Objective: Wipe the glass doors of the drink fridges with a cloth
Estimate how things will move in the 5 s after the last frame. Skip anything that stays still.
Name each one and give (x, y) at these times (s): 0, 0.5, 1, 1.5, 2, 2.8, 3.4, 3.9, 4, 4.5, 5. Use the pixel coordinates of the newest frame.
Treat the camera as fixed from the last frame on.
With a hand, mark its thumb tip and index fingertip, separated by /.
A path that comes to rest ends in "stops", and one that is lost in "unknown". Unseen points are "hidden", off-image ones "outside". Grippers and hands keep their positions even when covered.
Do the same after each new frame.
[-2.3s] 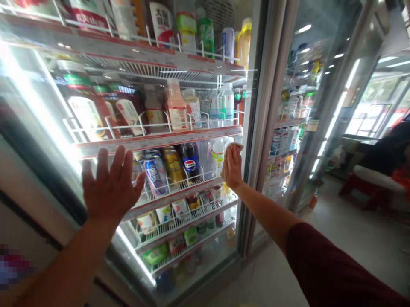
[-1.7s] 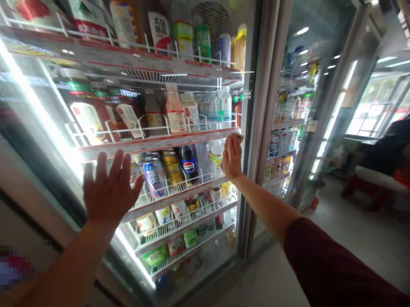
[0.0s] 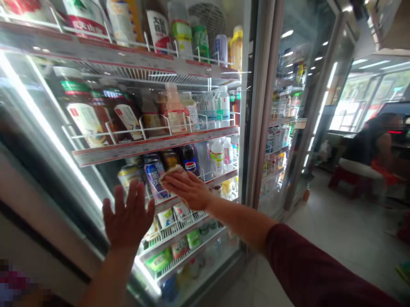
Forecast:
beige cleaning cloth: (172, 174) (182, 151) (206, 135) (230, 135) (238, 132) (209, 131) (177, 140) (167, 170) (168, 176) (188, 150) (217, 133)
right hand: (176, 187)/(160, 178) (183, 170)/(171, 159) (203, 157)/(196, 144) (223, 154)/(222, 139) (228, 149)/(231, 134) (203, 152)/(196, 138) (175, 168)/(165, 153) (168, 186)/(154, 175) (172, 188)/(157, 179) (193, 170)/(181, 160) (213, 154)/(207, 141)

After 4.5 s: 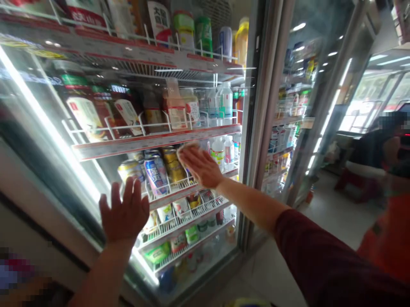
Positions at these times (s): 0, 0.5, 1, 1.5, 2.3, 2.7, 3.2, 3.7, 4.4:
beige cleaning cloth: (188, 150) (218, 133) (233, 128) (241, 140) (211, 124) (189, 128) (168, 155) (173, 171) (193, 134)
right hand: (192, 170)/(180, 160) (214, 155)/(207, 141) (224, 148)/(225, 132) (233, 151)/(238, 136) (205, 150)/(199, 133) (187, 157)/(178, 143) (171, 175)/(156, 163) (181, 179)/(164, 172) (191, 161)/(179, 145)

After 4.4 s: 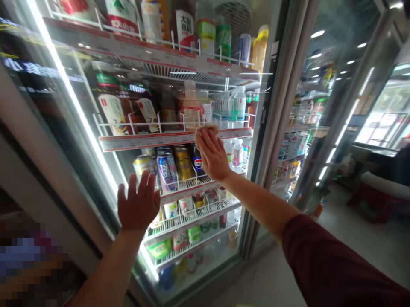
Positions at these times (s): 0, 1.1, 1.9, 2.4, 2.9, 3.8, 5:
beige cleaning cloth: (206, 132) (206, 151) (202, 163) (236, 137) (247, 142) (215, 135) (149, 139)
left hand: (160, 191)/(154, 176) (159, 191)/(153, 175) (158, 191)/(153, 175) (157, 191)/(152, 175) (156, 192)/(149, 175) (156, 191)/(152, 175) (166, 165)/(159, 145)
right hand: (202, 158)/(192, 142) (209, 168)/(197, 157) (209, 175)/(197, 166) (229, 159)/(226, 145) (238, 161)/(241, 148) (208, 159)/(208, 143) (239, 170)/(240, 157)

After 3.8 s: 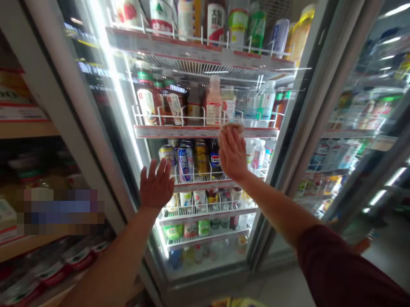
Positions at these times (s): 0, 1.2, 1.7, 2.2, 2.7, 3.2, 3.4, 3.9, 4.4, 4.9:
beige cleaning cloth: (232, 131) (170, 129) (146, 138) (180, 128) (210, 134) (235, 143) (240, 144) (213, 94) (189, 115) (162, 145)
left hand: (173, 178)/(171, 163) (182, 156)/(178, 136) (181, 163)/(159, 147) (205, 160)/(189, 141) (225, 165)/(221, 147) (239, 166)/(243, 153) (241, 161)/(243, 150) (222, 131)/(217, 113) (207, 151)/(197, 134) (187, 171)/(170, 156)
right hand: (222, 155)/(223, 138) (256, 172)/(259, 158) (251, 176)/(260, 161) (250, 175)/(254, 160) (251, 175)/(255, 161) (251, 176)/(258, 161) (253, 176)/(261, 162) (253, 176)/(260, 162) stops

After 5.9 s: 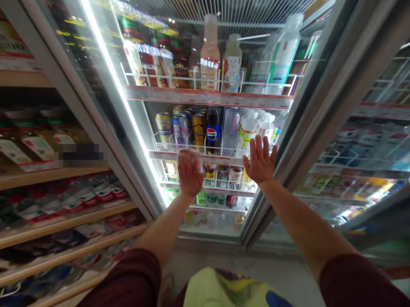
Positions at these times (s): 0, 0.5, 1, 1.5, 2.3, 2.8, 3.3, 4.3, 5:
beige cleaning cloth: (189, 157) (231, 177) (235, 180) (210, 170) (171, 150) (166, 160) (44, 218) (52, 183) (47, 191)
smartphone: (79, 154) (79, 154) (79, 154) (79, 154) (79, 154) (79, 154) (79, 154) (22, 142) (63, 156)
left hand: (202, 174)/(197, 160) (230, 189)/(233, 177) (229, 187)/(238, 181) (209, 179)/(216, 171) (187, 165)/(181, 153) (161, 175)/(172, 166) (36, 200)/(48, 216) (33, 167)/(57, 161) (26, 176)/(52, 171)
right hand: (244, 156)/(251, 139) (246, 156)/(249, 139) (247, 156)/(249, 140) (246, 156)/(246, 141) (246, 156)/(249, 141) (222, 168)/(223, 154) (66, 162)/(57, 156) (22, 141)/(26, 135) (74, 154)/(68, 151)

